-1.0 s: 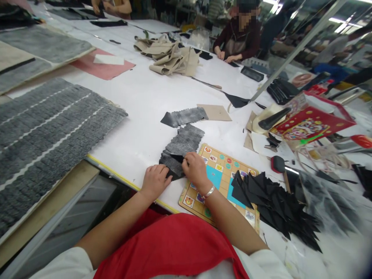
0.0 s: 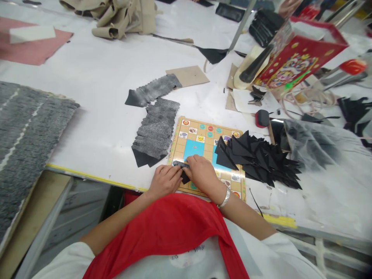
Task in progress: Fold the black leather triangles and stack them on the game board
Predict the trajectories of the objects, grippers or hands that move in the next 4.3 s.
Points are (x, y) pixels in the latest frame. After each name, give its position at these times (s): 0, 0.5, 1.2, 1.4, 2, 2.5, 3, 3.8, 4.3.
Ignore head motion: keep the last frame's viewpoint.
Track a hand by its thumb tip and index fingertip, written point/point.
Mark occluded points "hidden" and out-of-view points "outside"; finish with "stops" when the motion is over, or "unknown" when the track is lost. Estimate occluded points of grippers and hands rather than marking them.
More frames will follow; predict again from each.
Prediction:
left hand: (180, 178)/(183, 171) (179, 178)/(182, 169) (178, 177)/(179, 169) (178, 177)/(177, 169) (181, 179)/(177, 162) (181, 178)/(177, 162) (183, 179)/(184, 163) (188, 183)/(186, 167) (185, 178)/(181, 163)
right hand: (185, 168)/(188, 164) (183, 165)/(186, 165) (184, 168)/(181, 166) (185, 170)/(182, 168) (185, 172)/(181, 168) (185, 171)/(182, 168) (186, 171)/(182, 167) (197, 183)/(192, 176) (197, 184)/(192, 176)

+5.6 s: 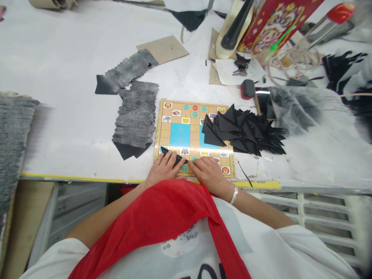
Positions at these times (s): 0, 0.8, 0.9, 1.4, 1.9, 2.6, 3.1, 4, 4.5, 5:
black leather triangle: (174, 157) (172, 160) (177, 160) (174, 156) (177, 161) (201, 150) (233, 134) (219, 141) (225, 135) hidden
large bunch of folded black triangles: (245, 130) (245, 130) (245, 130) (245, 130) (245, 130) (245, 130) (245, 130) (245, 130) (244, 132) (250, 136)
left hand: (184, 176)/(184, 159) (178, 171)/(170, 149) (182, 174)/(177, 152) (185, 175)/(189, 161) (179, 173)/(180, 154) (197, 154)/(196, 138) (226, 145)/(231, 125) (211, 143)/(217, 134) (224, 140)/(226, 124) (255, 131)/(254, 123)
right hand: (192, 170)/(189, 164) (192, 172)/(187, 163) (191, 172)/(187, 163) (199, 167)/(194, 162) (188, 171)/(188, 165) (215, 150)/(214, 149) (254, 138)/(248, 141) (231, 152)/(226, 145) (285, 122)/(286, 119) (277, 117)/(272, 126)

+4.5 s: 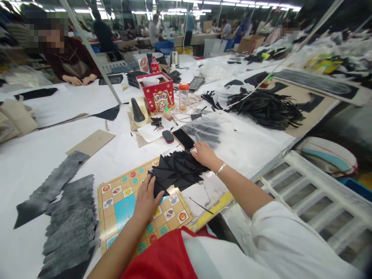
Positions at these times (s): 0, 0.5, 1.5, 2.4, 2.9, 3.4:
large bunch of folded black triangles: (180, 168) (188, 167) (185, 169) (188, 165) (196, 156) (236, 144)
left hand: (162, 191)/(155, 178) (181, 168)/(178, 161) (180, 169)/(178, 162) (180, 163)/(176, 153) unknown
right hand: (191, 153)/(193, 149) (186, 151)/(193, 154) (179, 172)/(185, 163) (191, 169)/(192, 161) (203, 154)/(203, 154) (248, 144)/(247, 142)

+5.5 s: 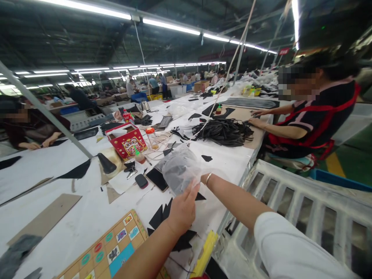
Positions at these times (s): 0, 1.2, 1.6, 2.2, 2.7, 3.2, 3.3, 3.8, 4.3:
small bunch of folded black triangles: (169, 222) (169, 222) (170, 226) (174, 229) (173, 226) (174, 231) (173, 230) (171, 214) (196, 209)
translucent plastic bag: (185, 170) (190, 187) stops
left hand: (190, 200)/(200, 182) (155, 204)/(152, 199) (161, 249)/(161, 227) (167, 252)/(164, 250) (164, 255)/(160, 249) (166, 252)/(167, 242) (167, 251)/(169, 243) (159, 243)/(160, 232) (169, 224)/(164, 212)

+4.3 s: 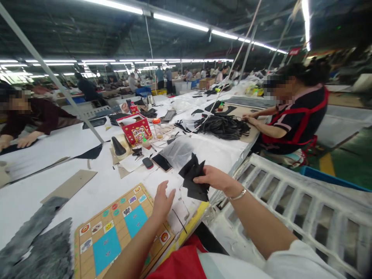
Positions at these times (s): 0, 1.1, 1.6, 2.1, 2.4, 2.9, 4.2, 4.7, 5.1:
translucent plastic bag: (189, 155) (183, 149) (156, 169) stops
black leather triangle: hidden hidden outside outside outside hidden (100, 262) (96, 265) (98, 266)
left hand: (173, 190)/(169, 182) (197, 167)/(201, 162) (102, 275)/(109, 261) outside outside unknown

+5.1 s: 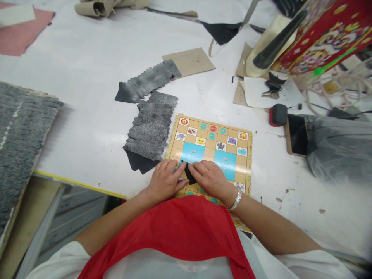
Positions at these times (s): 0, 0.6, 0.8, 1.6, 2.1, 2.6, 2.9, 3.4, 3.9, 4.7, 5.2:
black leather triangle: (189, 173) (191, 174) (192, 175) (195, 176) (196, 176) (195, 175) (195, 176) (196, 178) (206, 171) (213, 149) (213, 149)
left hand: (188, 181)/(185, 164) (190, 178)/(191, 163) (188, 177)/(191, 163) (196, 189)/(195, 168) (199, 192)/(198, 171) (201, 195)/(203, 174) (202, 198)/(204, 176) (197, 194)/(199, 171) (203, 195)/(200, 169) (133, 164)/(135, 165) (131, 163)/(131, 167)
right hand: (192, 174)/(188, 168) (191, 173)/(190, 170) (202, 177)/(195, 171) (210, 187)/(203, 178) (212, 187)/(206, 179) (209, 189)/(206, 182) (220, 188)/(212, 178) (213, 194)/(207, 182) (234, 174)/(224, 165) (152, 183)/(146, 173) (146, 174)/(144, 168)

